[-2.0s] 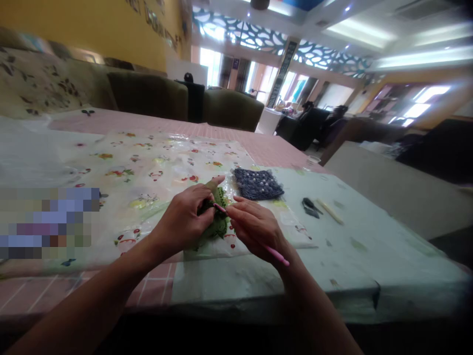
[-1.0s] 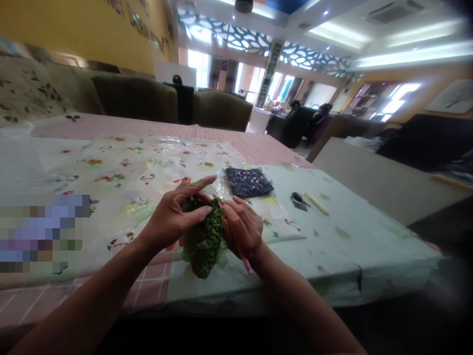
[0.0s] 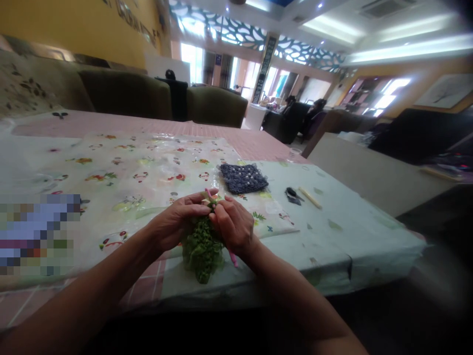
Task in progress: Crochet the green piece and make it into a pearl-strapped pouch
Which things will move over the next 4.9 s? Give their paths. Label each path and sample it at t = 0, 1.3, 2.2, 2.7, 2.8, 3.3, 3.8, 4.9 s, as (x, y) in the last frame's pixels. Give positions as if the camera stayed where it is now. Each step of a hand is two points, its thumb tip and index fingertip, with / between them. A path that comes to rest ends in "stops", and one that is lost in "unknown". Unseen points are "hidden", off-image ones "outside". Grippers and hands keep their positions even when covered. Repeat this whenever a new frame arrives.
green crochet piece: (202, 247) (201, 239) (199, 251) (184, 243) (183, 244) (180, 247) (204, 250) (203, 231)
pink crochet hook: (222, 232) (238, 221) (226, 232) (240, 219) (243, 218) (246, 215) (237, 221) (238, 209)
left hand: (212, 210)/(219, 191) (213, 211)/(217, 191) (214, 215)/(221, 191) (195, 209)/(212, 185) (195, 209)/(213, 187) (197, 214)/(215, 193) (219, 220)/(226, 208) (207, 208)/(212, 183)
right hand: (211, 217)/(210, 211) (224, 207)/(220, 209) (213, 218)/(211, 213) (226, 213)/(222, 220) (229, 212)/(224, 220) (233, 211)/(234, 224) (224, 209)/(216, 205) (227, 200)/(219, 198)

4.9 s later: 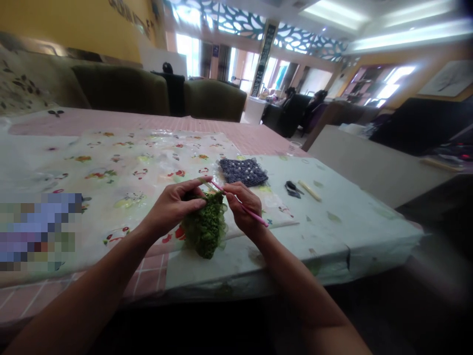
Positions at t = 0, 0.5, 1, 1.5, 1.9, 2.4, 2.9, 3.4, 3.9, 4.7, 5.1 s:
green crochet piece: (205, 225) (204, 226) (198, 227) (197, 227) (198, 227) (204, 226) (206, 238) (206, 243) (205, 238) stops
pink crochet hook: (239, 203) (242, 207) (238, 212) (235, 216) (230, 221) (242, 206) (240, 208) (243, 207) (245, 208) (248, 214) (247, 217)
left hand: (208, 202)/(212, 178) (204, 200)/(210, 188) (204, 199)/(210, 186) (202, 200)/(211, 183) (201, 200)/(208, 183) (207, 199)/(211, 181) (213, 212)/(214, 180) (213, 217)/(220, 185) (207, 211)/(218, 186) (206, 207)/(214, 202) (206, 206)/(216, 191)
right hand: (227, 195)/(219, 193) (226, 205)/(216, 200) (222, 209)/(214, 208) (219, 210)/(211, 208) (215, 209)/(210, 210) (227, 196)/(220, 198) (225, 200)/(215, 203) (226, 200)/(220, 204) (230, 202)/(222, 207) (231, 210)/(220, 213) (229, 211)/(218, 212)

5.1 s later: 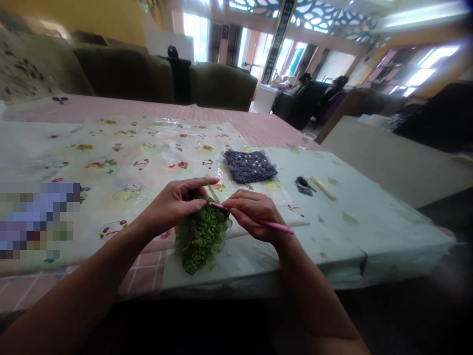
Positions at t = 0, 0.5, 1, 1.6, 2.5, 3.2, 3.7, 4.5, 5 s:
pink crochet hook: (252, 217) (241, 224) (245, 220) (241, 220) (237, 224) (229, 225) (227, 226) (231, 222) (234, 217)
left hand: (206, 203)/(218, 186) (208, 200)/(216, 181) (209, 201)/(214, 176) (211, 200)/(215, 178) (210, 197)/(211, 183) (210, 196)/(210, 185) (208, 195)/(210, 188) (209, 196)/(207, 172) (206, 205)/(207, 175)
right hand: (232, 210)/(220, 210) (223, 212)/(217, 212) (227, 210)/(218, 209) (225, 212)/(218, 210) (221, 213)/(214, 210) (215, 212)/(212, 209) (213, 210)/(213, 206) (217, 207)/(214, 202) (221, 204)/(215, 204)

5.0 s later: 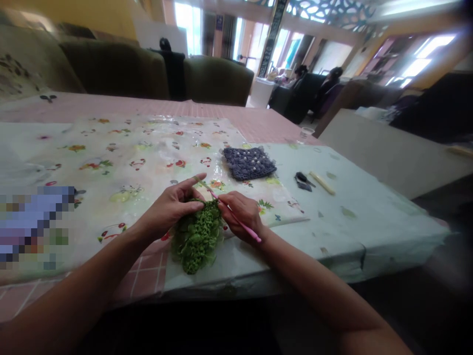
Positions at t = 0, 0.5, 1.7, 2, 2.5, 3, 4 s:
pink crochet hook: (235, 216) (228, 211) (223, 215) (232, 215) (225, 216) (229, 223) (230, 217)
left hand: (206, 205)/(206, 174) (204, 199)/(203, 171) (206, 207)/(212, 176) (206, 206)/(208, 175) (204, 207)/(216, 189) (207, 206)/(209, 178) (209, 208)/(212, 185)
right hand: (221, 204)/(216, 204) (214, 201)/(212, 202) (206, 201)/(204, 205) (213, 197)/(211, 205) (208, 201)/(206, 206) (215, 202)/(213, 212) (212, 204)/(209, 206)

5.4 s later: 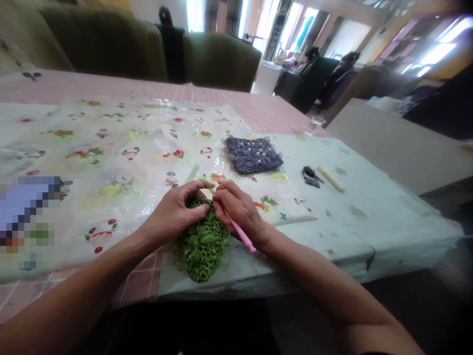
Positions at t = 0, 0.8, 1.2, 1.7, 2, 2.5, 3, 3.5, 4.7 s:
pink crochet hook: (233, 222) (228, 229) (244, 208) (252, 203) (251, 208) (246, 218) (238, 226) (232, 232) (229, 242)
left hand: (210, 207)/(216, 186) (210, 209)/(218, 188) (210, 200)/(213, 183) (208, 201)/(213, 181) (208, 201)/(212, 180) (204, 202)/(214, 186) stops
right hand: (218, 200)/(215, 211) (215, 203)/(214, 214) (217, 196)/(220, 200) (227, 198)/(219, 208) (226, 200)/(220, 210) (216, 210)/(217, 216) (212, 209)/(214, 214) (208, 212)/(213, 215) (209, 219)/(205, 210)

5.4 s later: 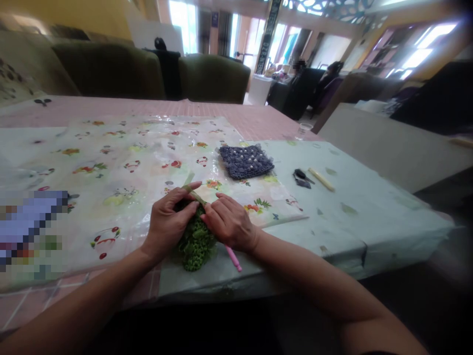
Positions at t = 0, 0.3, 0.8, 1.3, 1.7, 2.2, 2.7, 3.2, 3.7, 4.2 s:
pink crochet hook: (222, 240) (220, 242) (219, 244) (218, 244) (222, 241) (223, 238) (225, 237) (229, 232) (224, 237) (221, 232)
left hand: (197, 202)/(199, 202) (199, 202)/(202, 192) (204, 202)/(199, 178) (199, 203)/(200, 189) (202, 202)/(198, 177) (197, 201)/(193, 171) (204, 204)/(196, 173) (200, 201)/(189, 168) (203, 203)/(195, 174) (201, 199)/(188, 169)

